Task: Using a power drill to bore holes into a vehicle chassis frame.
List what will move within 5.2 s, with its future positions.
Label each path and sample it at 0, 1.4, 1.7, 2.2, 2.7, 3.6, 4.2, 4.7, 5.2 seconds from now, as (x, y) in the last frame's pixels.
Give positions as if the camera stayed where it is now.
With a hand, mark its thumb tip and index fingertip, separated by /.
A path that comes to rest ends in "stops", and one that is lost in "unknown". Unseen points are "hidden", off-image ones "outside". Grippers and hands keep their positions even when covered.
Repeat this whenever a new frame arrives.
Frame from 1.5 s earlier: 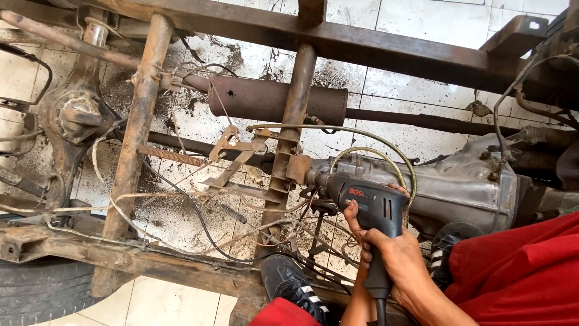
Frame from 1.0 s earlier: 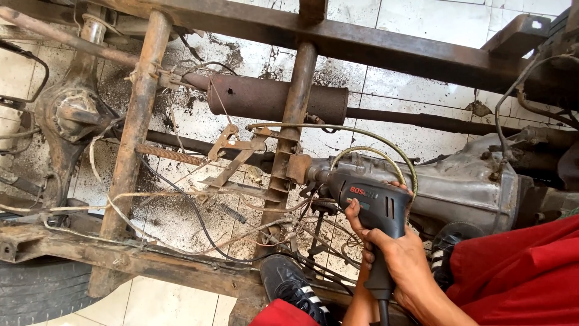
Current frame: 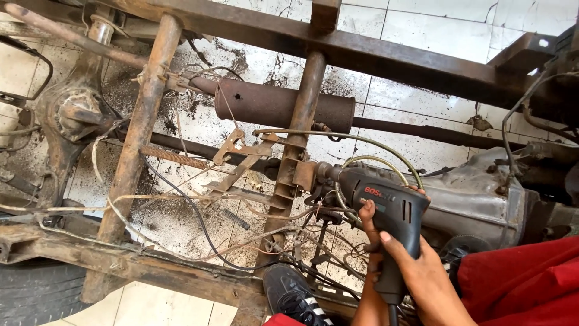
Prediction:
dark gray Bosch power drill: (385, 205) (377, 182) (380, 185) (377, 184) (386, 196) (364, 204) (367, 210) (350, 208) (348, 212)
left hand: (368, 201)/(398, 181) (371, 186)/(395, 178) (367, 185)/(398, 178) (369, 190)/(390, 184) (354, 207)/(414, 171) (325, 214)/(363, 178) (333, 211)/(369, 187) (315, 211)/(359, 186) (333, 231)/(372, 198)
right hand: (388, 240)/(387, 241) (520, 193)/(423, 172) (526, 197)/(427, 175) (423, 209)/(393, 211) (387, 238)/(387, 241) (374, 251)/(379, 248) (375, 254)/(389, 239) (359, 251)/(370, 219) (357, 256)/(361, 227)

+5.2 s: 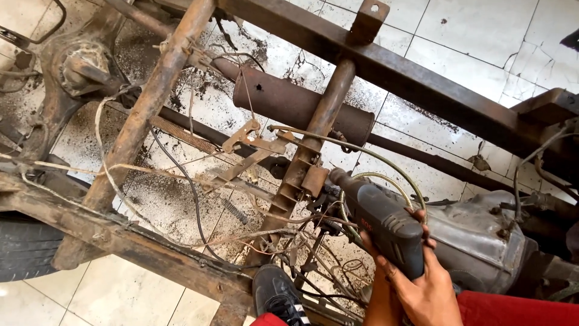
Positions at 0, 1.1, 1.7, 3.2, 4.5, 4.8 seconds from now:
dark gray Bosch power drill: (383, 220) (378, 222) (376, 225) (376, 224) (374, 228) (372, 227)
left hand: (362, 237)/(410, 212) (361, 237)/(404, 212) (358, 238)/(400, 212) (358, 240)/(399, 212) (356, 243)/(396, 215) (356, 247)/(394, 215)
right hand: (388, 266)/(394, 238) (383, 271)/(394, 243) (383, 275)/(397, 244) (379, 270)/(394, 245) stops

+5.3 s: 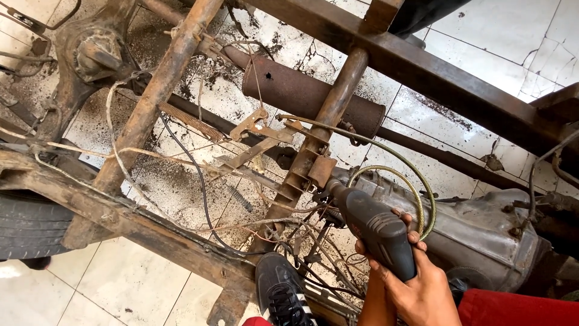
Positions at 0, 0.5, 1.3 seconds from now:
left hand: (358, 245)/(394, 211) (360, 245)/(402, 215) (364, 248)/(408, 219)
right hand: (376, 268)/(387, 246) (386, 273)/(389, 248) (391, 275)/(399, 249)

